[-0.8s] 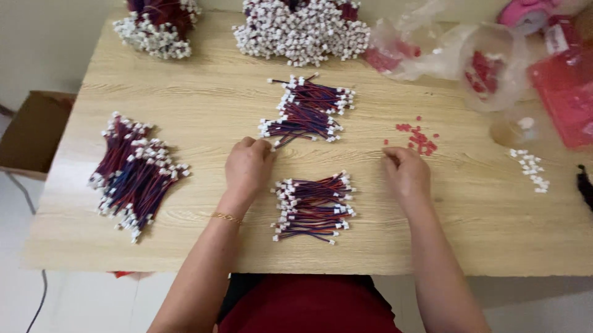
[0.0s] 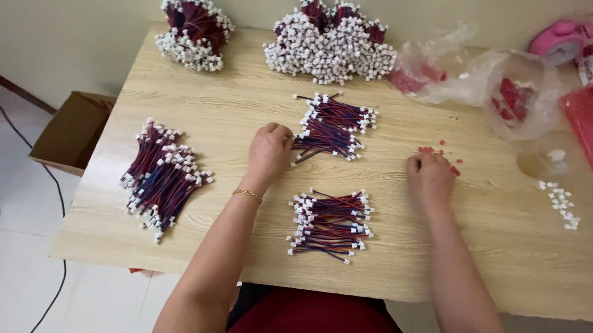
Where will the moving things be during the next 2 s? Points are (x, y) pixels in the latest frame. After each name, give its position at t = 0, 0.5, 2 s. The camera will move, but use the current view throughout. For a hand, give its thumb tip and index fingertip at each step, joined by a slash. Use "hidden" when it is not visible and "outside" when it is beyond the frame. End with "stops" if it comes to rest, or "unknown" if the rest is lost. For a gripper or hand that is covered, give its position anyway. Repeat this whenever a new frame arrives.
left hand: (290, 143)/(290, 138) (294, 152)/(293, 141) (310, 178)/(306, 159)
right hand: (412, 160)/(415, 163) (407, 168)/(405, 163) (317, 184)/(313, 176)

